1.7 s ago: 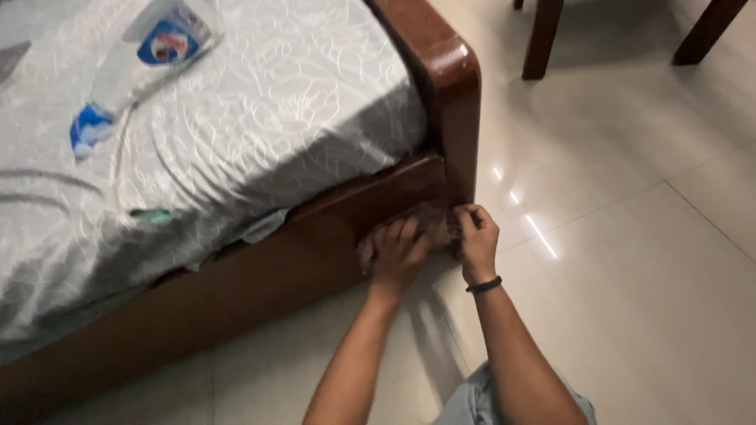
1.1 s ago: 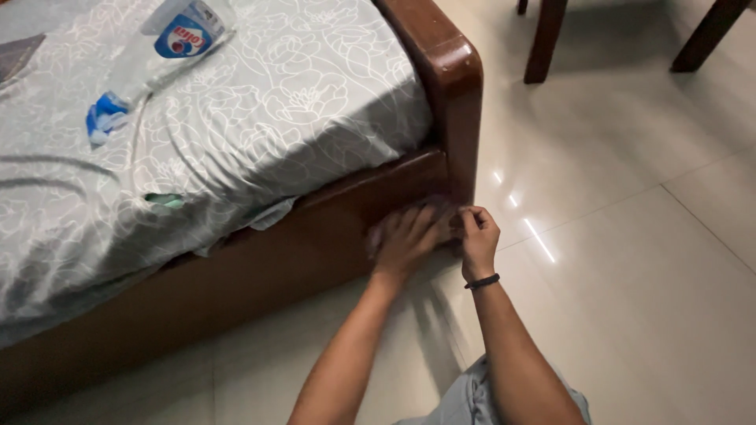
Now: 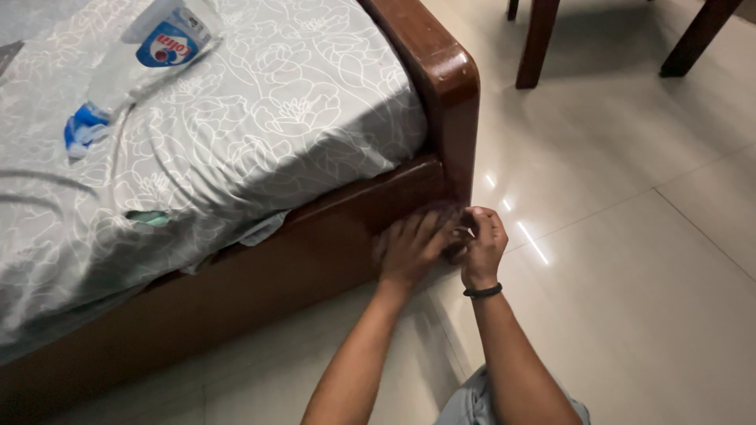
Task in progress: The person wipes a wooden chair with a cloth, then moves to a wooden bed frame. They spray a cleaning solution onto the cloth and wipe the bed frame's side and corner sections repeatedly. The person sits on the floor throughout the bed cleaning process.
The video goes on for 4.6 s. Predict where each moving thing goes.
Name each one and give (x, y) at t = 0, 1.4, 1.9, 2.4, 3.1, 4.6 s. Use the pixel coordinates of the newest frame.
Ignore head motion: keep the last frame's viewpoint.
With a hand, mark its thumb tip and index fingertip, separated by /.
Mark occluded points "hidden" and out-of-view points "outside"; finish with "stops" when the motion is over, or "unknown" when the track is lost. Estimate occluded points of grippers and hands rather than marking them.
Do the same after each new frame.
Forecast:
purple cleaning cloth: (423, 227) (389, 214) (391, 236) (397, 250) (432, 244) (438, 76)
left hand: (443, 238)/(450, 216) (405, 227)/(409, 216) (407, 247)/(411, 237) (411, 263)/(415, 254) (448, 248)/(456, 228) (453, 102)/(461, 72)
right hand: (480, 210)/(470, 211) (471, 208)/(465, 214) (481, 206)/(474, 214) (481, 205)/(475, 214) (488, 205)/(481, 213) (507, 208)/(502, 216)

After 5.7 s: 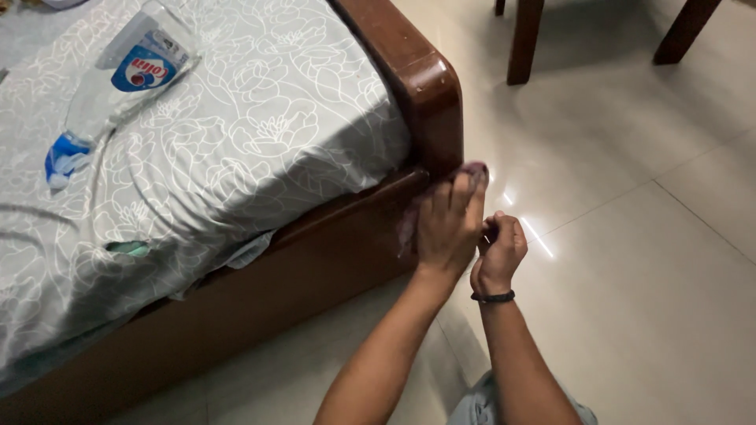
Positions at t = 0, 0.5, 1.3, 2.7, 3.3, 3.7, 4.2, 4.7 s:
purple cleaning cloth: (455, 195) (451, 246) (379, 298) (375, 271) (397, 245) (268, 299) (392, 216) (232, 276)
left hand: (474, 201)/(479, 172) (471, 254)/(474, 240) (393, 314)/(397, 304) (384, 292)/(391, 279) (421, 257)/(428, 240) (289, 295)/(286, 291) (403, 229)/(410, 216) (262, 283)/(232, 271)
right hand: (503, 213)/(496, 223) (505, 217)/(498, 227) (489, 221)/(481, 231) (478, 225)/(473, 234) (472, 224)/(466, 235) (472, 226)/(465, 235) (477, 221)/(470, 227) (423, 231)/(421, 241)

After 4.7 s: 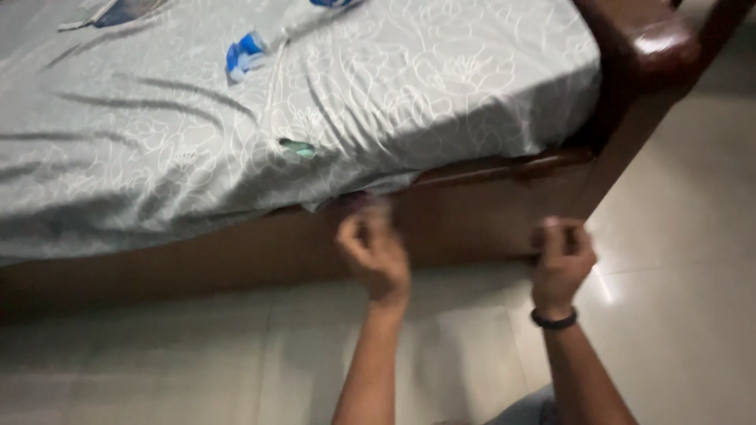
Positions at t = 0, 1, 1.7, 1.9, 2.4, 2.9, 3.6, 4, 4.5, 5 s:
purple cleaning cloth: (366, 215) (394, 226) (394, 243) (314, 255) (386, 255) (395, 253) (370, 259) (353, 263) (411, 261) (374, 266)
left hand: (386, 228)/(370, 209) (400, 243)/(392, 225) (400, 256)/(391, 235) (326, 265)/(307, 249) (395, 268)/(380, 246) (407, 268)/(403, 242) (387, 272)/(376, 253) (368, 268)/(348, 257) (426, 273)/(415, 254) (393, 274)/(375, 262)
right hand: (553, 216)/(546, 226) (422, 186)/(434, 188) (453, 186)/(466, 192) stops

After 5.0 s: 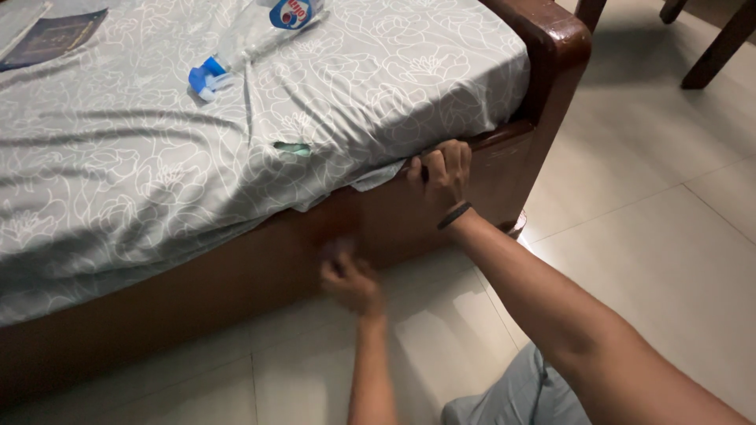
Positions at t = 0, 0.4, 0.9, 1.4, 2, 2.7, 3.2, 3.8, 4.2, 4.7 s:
purple cleaning cloth: (340, 253) (345, 262) (377, 258) (326, 280) (304, 295) (317, 297) (388, 273) (382, 279) (313, 303) (361, 294)
left hand: (359, 258)/(341, 248) (360, 262)/(332, 256) (395, 263)/(376, 248) (336, 274)/(308, 273) (314, 288)/(287, 288) (324, 285)/(307, 285) (408, 285)/(387, 264) (392, 277)/(376, 268) (319, 294)/(305, 296) (353, 283)/(346, 282)

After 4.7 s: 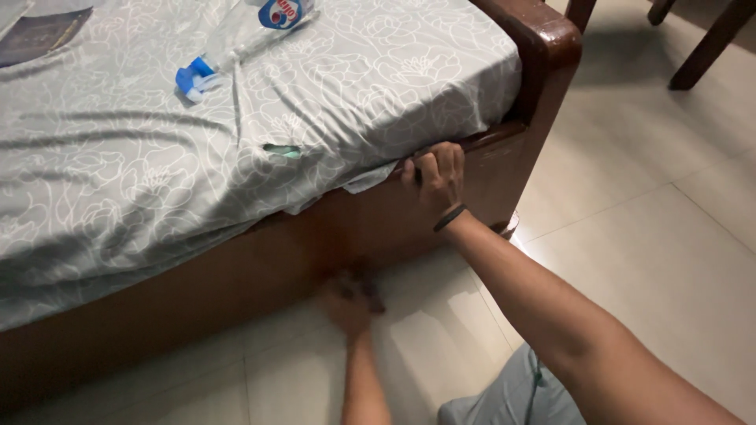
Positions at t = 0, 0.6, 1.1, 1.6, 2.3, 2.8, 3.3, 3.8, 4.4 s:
purple cleaning cloth: (358, 289) (369, 281) (376, 254) (381, 250) (428, 269) (510, 279) (528, 241) (573, 164) (527, 175)
left hand: (351, 278)/(344, 277) (379, 282)/(362, 272) (383, 261)/(368, 248) (389, 253)/(376, 241) (419, 270)/(409, 243) (502, 302)/(513, 278) (405, 174)/(398, 170) (392, 169)/(383, 176) (389, 170)/(379, 173)
right hand: (409, 160)/(419, 163) (410, 159)/(418, 161) (413, 160)/(423, 163) (415, 159)/(426, 163) (445, 247)/(434, 226) (522, 276)/(497, 260) (519, 245)/(534, 232) (558, 164)/(578, 167) (515, 187)/(533, 180)

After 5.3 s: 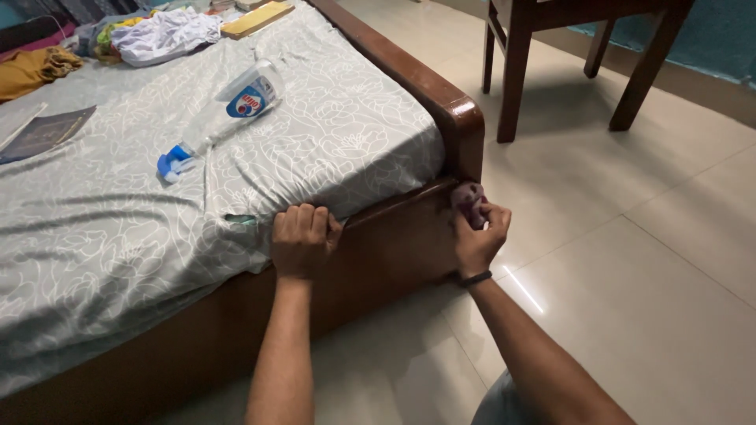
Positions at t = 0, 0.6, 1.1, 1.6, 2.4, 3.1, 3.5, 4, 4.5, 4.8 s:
purple cleaning cloth: (468, 203) (440, 219) (426, 237) (456, 224) (427, 250) (436, 252) (478, 252) (467, 257) (438, 268) (439, 232)
left hand: (327, 211)/(320, 216) (326, 214)/(318, 220) (333, 217)/(326, 218) (331, 227)/(329, 215) (330, 225)/(327, 216) (328, 228)/(327, 216) (328, 228)/(325, 217) (325, 228)/(324, 219) (333, 225)/(328, 217) (320, 259)/(314, 239)
right hand: (459, 209)/(476, 210) (434, 232)/(450, 227) (419, 248)/(433, 239) (448, 235)/(463, 228) (425, 261)/(439, 247) (435, 267)/(447, 248) (472, 262)/(488, 248) (465, 263)/(480, 253) (430, 272)/(446, 261) (434, 240)/(451, 227)

